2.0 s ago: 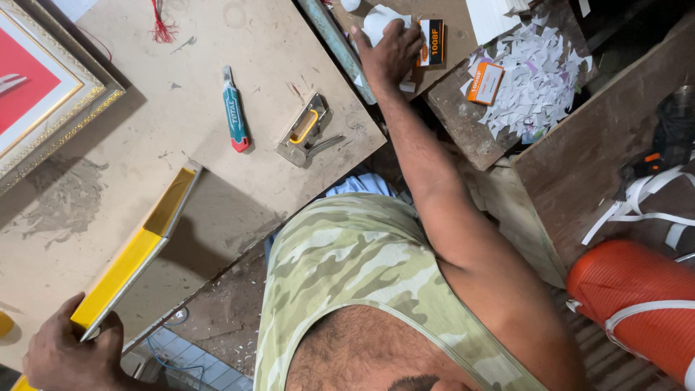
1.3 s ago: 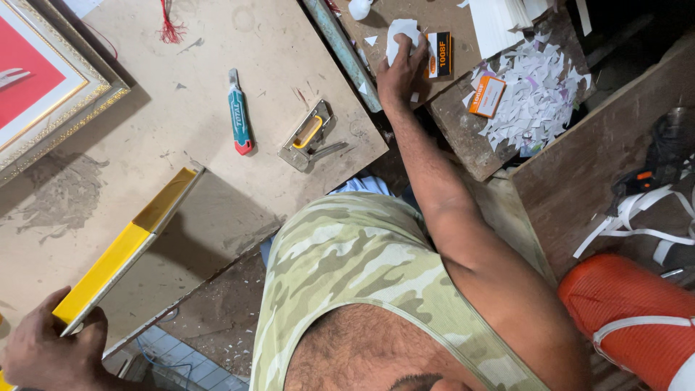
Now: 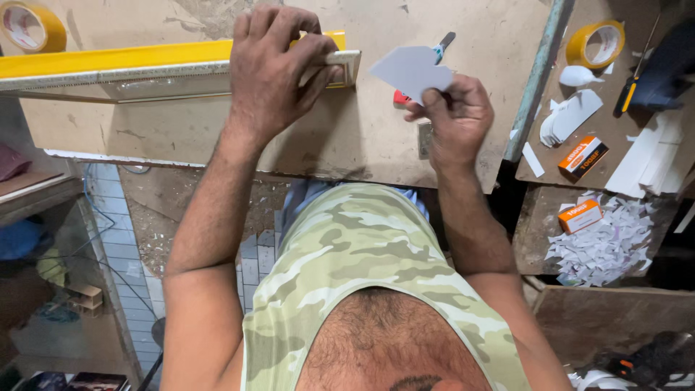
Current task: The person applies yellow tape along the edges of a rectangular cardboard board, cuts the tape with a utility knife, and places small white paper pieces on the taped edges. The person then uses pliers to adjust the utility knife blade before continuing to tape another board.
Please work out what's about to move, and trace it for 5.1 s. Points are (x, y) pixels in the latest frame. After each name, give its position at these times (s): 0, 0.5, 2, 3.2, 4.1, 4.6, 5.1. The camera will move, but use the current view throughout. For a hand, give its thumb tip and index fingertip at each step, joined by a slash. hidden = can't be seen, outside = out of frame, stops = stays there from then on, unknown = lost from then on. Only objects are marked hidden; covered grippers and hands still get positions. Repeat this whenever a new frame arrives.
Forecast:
picture frame with yellow-taped backing: (174, 74) (175, 60) (216, 123) (217, 125) (218, 127) (215, 125) (221, 126)
metal staple gun with yellow grip: (425, 139) (425, 139) (425, 139) (454, 134) (375, 141) (372, 140) (421, 139)
white paper corner piece: (410, 72) (346, 39) (342, 152) (356, 122) (357, 124) (353, 124) (352, 129)
left hand: (333, 73)/(321, 52) (326, 48)/(317, 16) (238, 169)/(241, 149) (355, 139)/(348, 126) (356, 137)/(348, 125) (352, 139)/(348, 121) (208, 148)/(162, 138)
right hand: (435, 88)/(441, 84) (364, 57)/(376, 50) (351, 155)/(354, 149) (425, 167)/(439, 133) (369, 151)/(382, 147) (360, 145)/(379, 145) (385, 150)/(410, 136)

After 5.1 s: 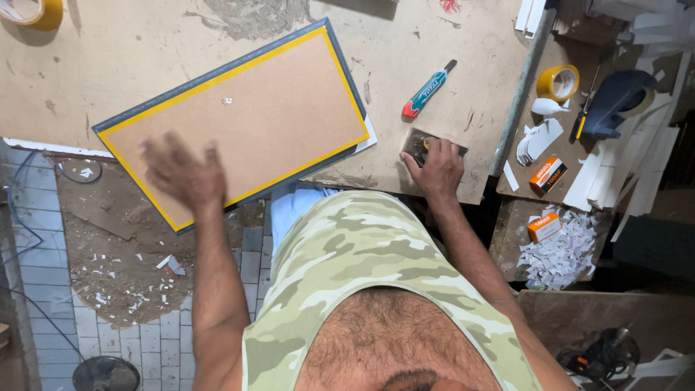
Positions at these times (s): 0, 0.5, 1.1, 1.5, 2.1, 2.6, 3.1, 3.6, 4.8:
picture frame with yellow-taped backing: (233, 125) (199, 161) (219, 167) (241, 135) (320, 179) (307, 178) (210, 268) (343, 283) (272, 149)
metal staple gun with yellow grip: (432, 149) (454, 153) stops
white paper corner piece: (368, 137) (379, 133) (398, 125) (415, 125) hidden hidden hidden (376, 136) hidden
white paper corner piece: hidden hidden (566, 143) (557, 138) (614, 116) (610, 226) outside (573, 362) (383, 161)
left hand: (217, 147)/(169, 132) (123, 273)/(115, 262) (211, 241)/(192, 231) (231, 214)/(210, 206) (434, 197)/(435, 175) (415, 209)/(425, 189) (461, 220)/(477, 203) (471, 347)/(477, 326) (383, 169)/(376, 156)
right hand: (399, 158)/(424, 145) (346, 153)/(340, 129) (464, 132)/(488, 110) (529, 157)/(536, 149) (582, 119)/(592, 109) (456, 130)/(484, 106) (472, 161)/(530, 145) (480, 334)/(483, 289) (403, 166)/(394, 158)

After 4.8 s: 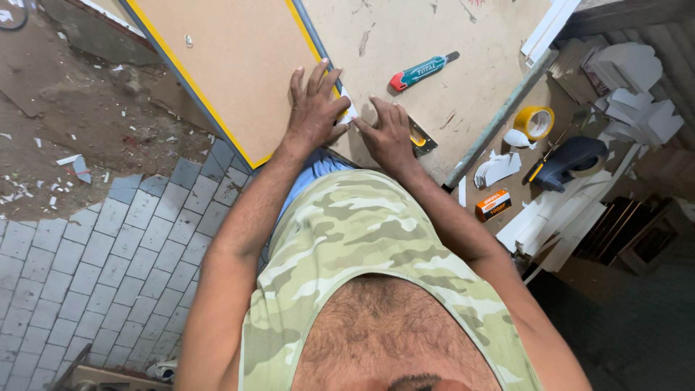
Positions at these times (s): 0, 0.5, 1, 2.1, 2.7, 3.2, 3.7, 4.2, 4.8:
picture frame with yellow-taped backing: (233, 54) (246, 71) (247, 77) (175, 8) outside outside outside outside outside
metal staple gun with yellow grip: (419, 138) (381, 124) (362, 125) (420, 134) stops
white paper corner piece: hidden hidden hidden (518, 172) (508, 162) (517, 164) (465, 55) (500, 36) (484, 44)
left hand: (345, 128)/(343, 109) (347, 125)/(342, 110) (345, 122)/(343, 108) (242, 69)/(211, 48) (290, 8)/outside (373, 60)/(371, 30) (404, 48)/(418, 15) (422, 27)/(434, 1) (387, 62)/(410, 38)
right hand: (366, 131)/(360, 117) (381, 138)/(392, 134) (353, 133)/(370, 132) (369, 115)/(374, 81) (482, 172)/(497, 166) (514, 177)/(517, 175) (436, 91)/(443, 90) (413, 58)/(424, 60) (394, 64)/(416, 61)

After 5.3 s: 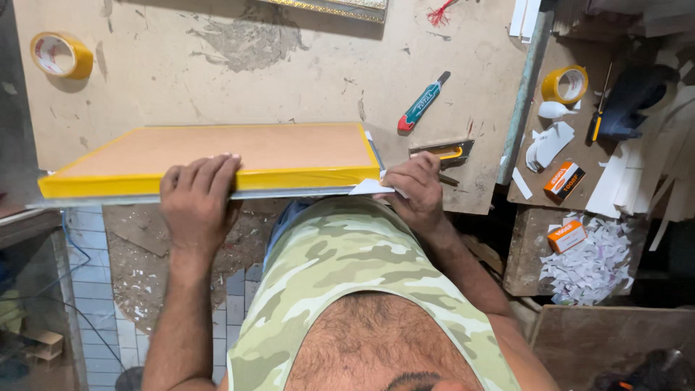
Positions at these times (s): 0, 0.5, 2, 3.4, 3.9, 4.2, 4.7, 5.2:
picture frame with yellow-taped backing: (217, 161) (237, 147) (230, 159) (206, 231) (306, 198) (336, 197) (369, 204) (350, 193)
metal staple gun with yellow grip: (445, 156) (445, 156) (384, 166) (433, 166) stops
white paper corner piece: hidden (123, 146) hidden hidden hidden hidden hidden (84, 328)
white paper corner piece: (371, 187) (358, 152) (362, 146) hidden (441, 152) (500, 159) hidden hidden
white paper corner piece: hidden hidden (550, 143) (550, 143) (550, 143) (546, 141) (548, 141) (507, 110)
left hand: (241, 183)/(236, 155) (288, 186)/(296, 156) (365, 163)/(362, 147) outside/(205, 346) (333, 266)/(308, 232) (358, 244)/(324, 215) (390, 247)/(340, 213) (365, 208)/(363, 184)
right hand: (376, 192)/(387, 181) (373, 163)/(368, 159) (372, 172)/(388, 171) (335, 170)/(324, 140) (507, 148)/(534, 130) (540, 162)/(544, 159) (543, 160)/(547, 153) (538, 142)/(547, 136)

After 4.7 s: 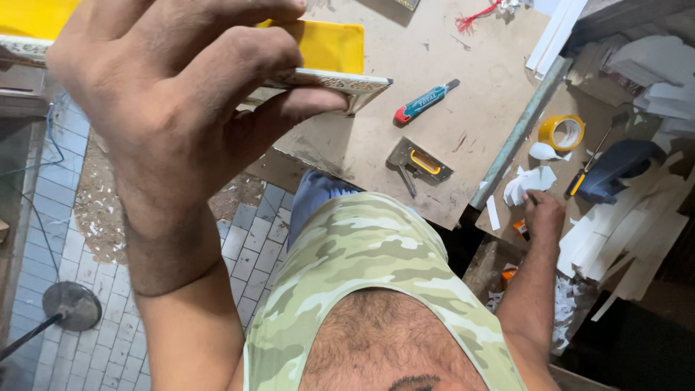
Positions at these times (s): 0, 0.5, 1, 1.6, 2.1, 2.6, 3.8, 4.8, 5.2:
picture frame with yellow-taped backing: (304, 63) (306, 47) (255, 35) (81, 30) (222, 164) (261, 110) (284, 139) (302, 123) (292, 100)
metal staple gun with yellow grip: (419, 165) (419, 165) (419, 165) (419, 165) (419, 165) (419, 165) (373, 161) (382, 164) (382, 180)
white paper corner piece: hidden outside outside outside (41, 259) (259, 210) (273, 202) (279, 212) (281, 215)
white paper corner piece: (532, 181) (490, 96) (353, 37) (355, 78) (314, 246) (346, 155) (356, 148) (356, 151) (367, 170)
left hand: (313, 120)/(273, 62) (306, 85)/(304, 38) (316, 77)/(290, 10) (316, 91)/(309, 54) (268, 252)/(275, 219) (320, 173)/(330, 148) (355, 160)/(350, 149) (272, 159)/(232, 152) (256, 180)/(254, 168)
right hand: (522, 197)/(527, 192) (506, 126)/(516, 125) (392, 77)/(426, 69) (364, 89)/(393, 68) (319, 282)/(330, 227) (354, 165)/(353, 161) (375, 171)/(387, 168) (376, 162)/(394, 154) (338, 131)/(342, 123)

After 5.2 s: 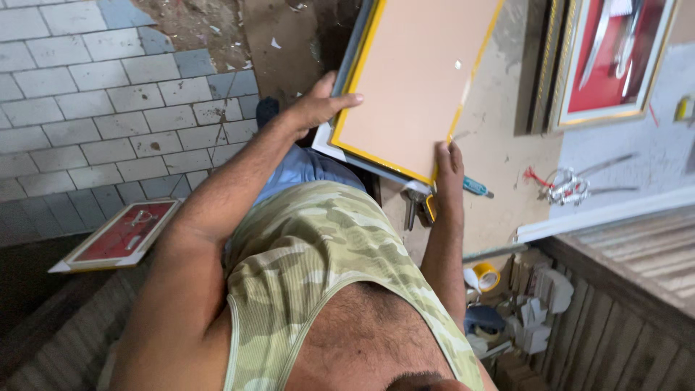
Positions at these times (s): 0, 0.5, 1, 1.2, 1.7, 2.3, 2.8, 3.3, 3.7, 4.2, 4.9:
picture frame with yellow-taped backing: (418, 76) (270, 50) (9, 137) outside (93, 195) (122, 222) (105, 232) (104, 231) (104, 231) hidden hidden
white paper corner piece: (324, 139) (214, 170) (30, 207) hidden hidden hidden hidden hidden hidden hidden hidden
white paper corner piece: (421, 188) (334, 186) hidden hidden hidden hidden hidden hidden hidden hidden hidden
left hand: (358, 98)/(351, 82) (169, 123)/(180, 101) outside outside (184, 290)/(199, 284) (208, 299)/(220, 293) (218, 301)/(229, 298) (164, 305)/(168, 303) (98, 256)/(97, 250) (191, 68)/(186, 50) outside
right hand: (444, 146)/(442, 141) (344, 103)/(335, 103) (49, 204)/outside outside (62, 218)/(57, 203) (99, 249)/(103, 233) (100, 269)/(94, 249) (103, 229)/(92, 211) (158, 129)/(152, 105) (364, 77)/(385, 55) (397, 115)/(435, 111)

